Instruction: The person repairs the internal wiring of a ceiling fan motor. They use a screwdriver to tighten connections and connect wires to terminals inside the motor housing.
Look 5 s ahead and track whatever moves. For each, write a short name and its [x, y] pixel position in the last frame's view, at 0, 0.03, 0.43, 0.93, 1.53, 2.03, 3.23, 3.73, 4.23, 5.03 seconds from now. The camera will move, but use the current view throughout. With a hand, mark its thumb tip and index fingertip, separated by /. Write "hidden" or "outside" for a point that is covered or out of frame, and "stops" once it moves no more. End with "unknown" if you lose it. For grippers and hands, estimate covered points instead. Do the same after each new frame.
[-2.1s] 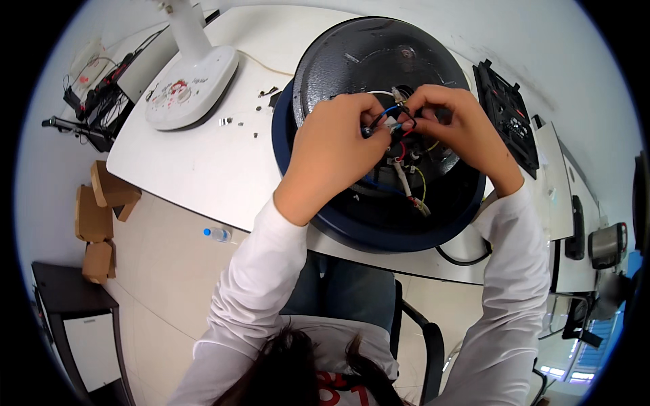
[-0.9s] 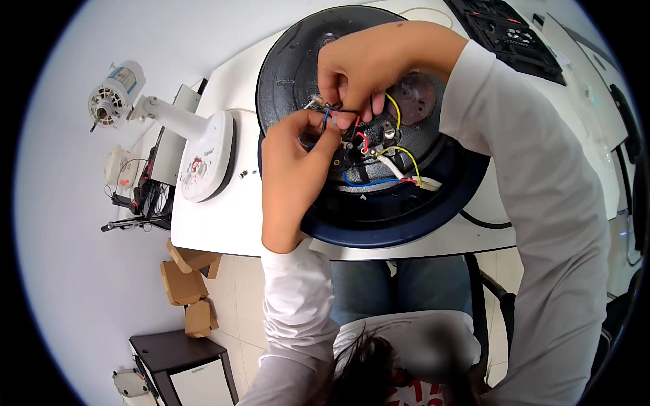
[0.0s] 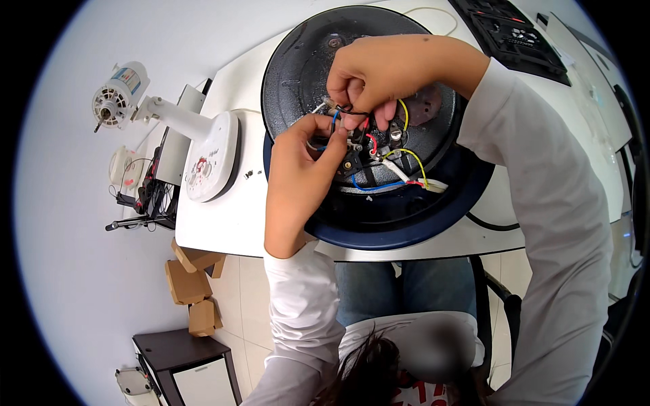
small dark screw: [259, 173] [259, 173] [259, 173] [259, 173] [259, 173] [259, 173] [259, 173] [281, 174] [219, 147] [393, 151]
blue and white wires with terminals: [338, 121] [338, 121] [341, 117] [345, 121] [341, 123] [341, 124] hidden hidden hidden [363, 120]
left hand: [344, 130]/[340, 134] [344, 131]/[340, 135] [349, 130]/[346, 131] [344, 128]/[344, 132] [341, 131]/[339, 136] [343, 132]/[344, 133] [369, 114]/[364, 114] [401, 91]/[391, 56] [398, 121]/[392, 112] [358, 135]/[353, 132]
right hand: [353, 123]/[361, 115] [352, 124]/[361, 115] [349, 120]/[358, 116] [610, 219]/[521, 359] outside outside [253, 157]/[244, 154] [288, 165]/[284, 164] [232, 134]/[229, 128] [402, 153]/[399, 132]

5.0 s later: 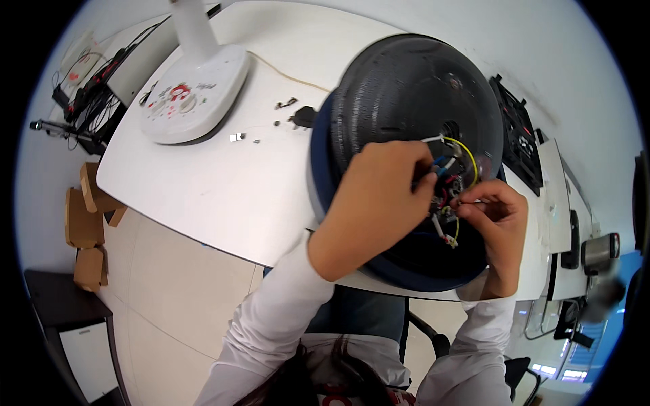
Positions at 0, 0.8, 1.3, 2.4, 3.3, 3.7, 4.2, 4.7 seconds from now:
small dark screw: [454, 206] [430, 187] [430, 183] [427, 182] [432, 173] hidden hidden hidden
right hand: [457, 211]/[465, 194] [435, 194]/[443, 182] [434, 190]/[441, 180] [433, 190]/[439, 177] [437, 183]/[443, 172] [438, 184]/[442, 178] [441, 187]/[448, 179] [438, 190]/[446, 171]

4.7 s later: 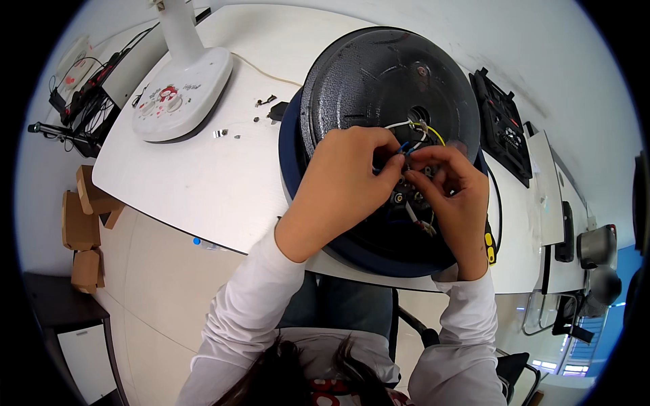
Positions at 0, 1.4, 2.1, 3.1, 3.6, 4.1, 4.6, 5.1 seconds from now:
right hand: [411, 177]/[417, 157] [414, 179]/[420, 168] [413, 173]/[418, 161] [419, 170]/[418, 155] [421, 170]/[420, 154] [426, 169]/[421, 156] [420, 167]/[424, 148] [420, 162]/[429, 137]

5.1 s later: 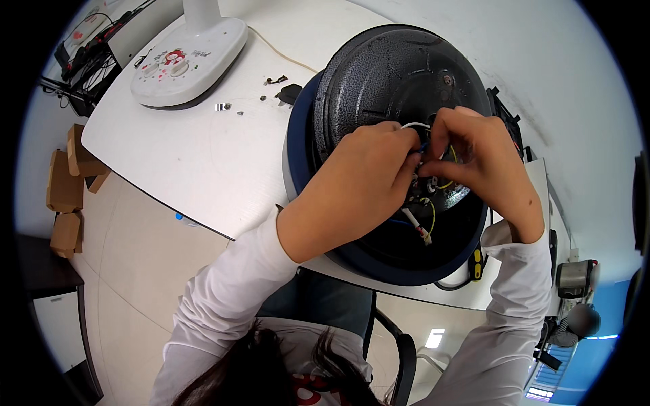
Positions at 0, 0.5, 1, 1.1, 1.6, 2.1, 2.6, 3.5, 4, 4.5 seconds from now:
black and yellow screwdriver: [476, 258] [476, 258] [476, 258] [476, 258] [476, 258] [473, 236] [471, 257] [452, 245] [477, 247] [502, 242]
left hand: [413, 157]/[412, 150] [416, 159]/[419, 151] [414, 176]/[410, 161] [415, 177]/[408, 161] [409, 166]/[398, 158] [413, 171]/[405, 164] [410, 165]/[403, 157] [413, 161]/[405, 153] [407, 158]/[401, 148] [411, 165]/[417, 149]
right hand: [430, 170]/[444, 147] [438, 159]/[445, 135] [423, 169]/[431, 151] [423, 172]/[429, 156] [455, 171]/[440, 138] [466, 249]/[479, 241] [482, 294]/[499, 271] [460, 287]/[477, 264] [496, 300]/[512, 268] [515, 289]/[541, 276]

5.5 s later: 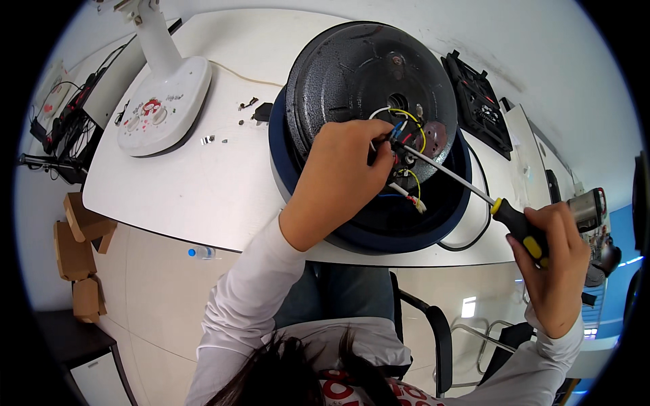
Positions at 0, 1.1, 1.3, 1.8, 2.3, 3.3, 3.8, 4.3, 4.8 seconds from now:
black and yellow screwdriver: [484, 197] [487, 196] [482, 200] [479, 202] [477, 202] [480, 205] [483, 201] [474, 207] [469, 215]
left hand: [386, 146]/[390, 139] [386, 145]/[392, 128] stops
right hand: [513, 242]/[528, 218] [515, 243]/[534, 211] [516, 248]/[530, 221] [506, 255]/[527, 221] [505, 244]/[521, 216] [516, 254]/[530, 237] [516, 252]/[534, 225] [519, 240]/[505, 244] [497, 264]/[499, 240]

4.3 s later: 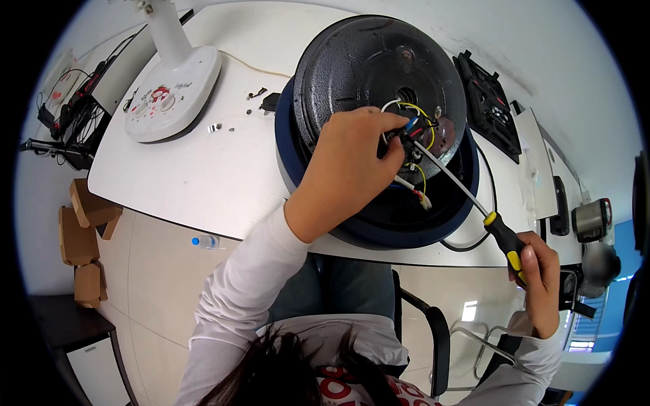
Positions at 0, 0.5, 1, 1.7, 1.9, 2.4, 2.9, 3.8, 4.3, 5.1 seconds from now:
black and yellow screwdriver: [480, 208] [476, 216] [484, 213] [499, 209] [499, 207] [492, 205] [501, 199] [490, 193] [492, 201] [491, 203]
blue and white wires with terminals: [411, 125] [411, 128] [414, 129] [407, 125] [405, 123] [400, 118] [418, 143] hidden hidden hidden
left hand: [395, 142]/[401, 125] [393, 141]/[401, 123] [398, 150]/[406, 128] [396, 169]/[393, 119] [390, 162]/[398, 126] [391, 159]/[383, 117] [404, 162]/[414, 135] [399, 159]/[411, 143] stops
right hand: [524, 245]/[510, 248] [501, 268]/[504, 244] [504, 258]/[514, 231] [527, 246]/[531, 228] [522, 247]/[532, 221] [509, 246]/[528, 210] [515, 235]/[529, 211] [514, 228]/[514, 223] [515, 233]/[511, 221] [514, 239]/[504, 226]

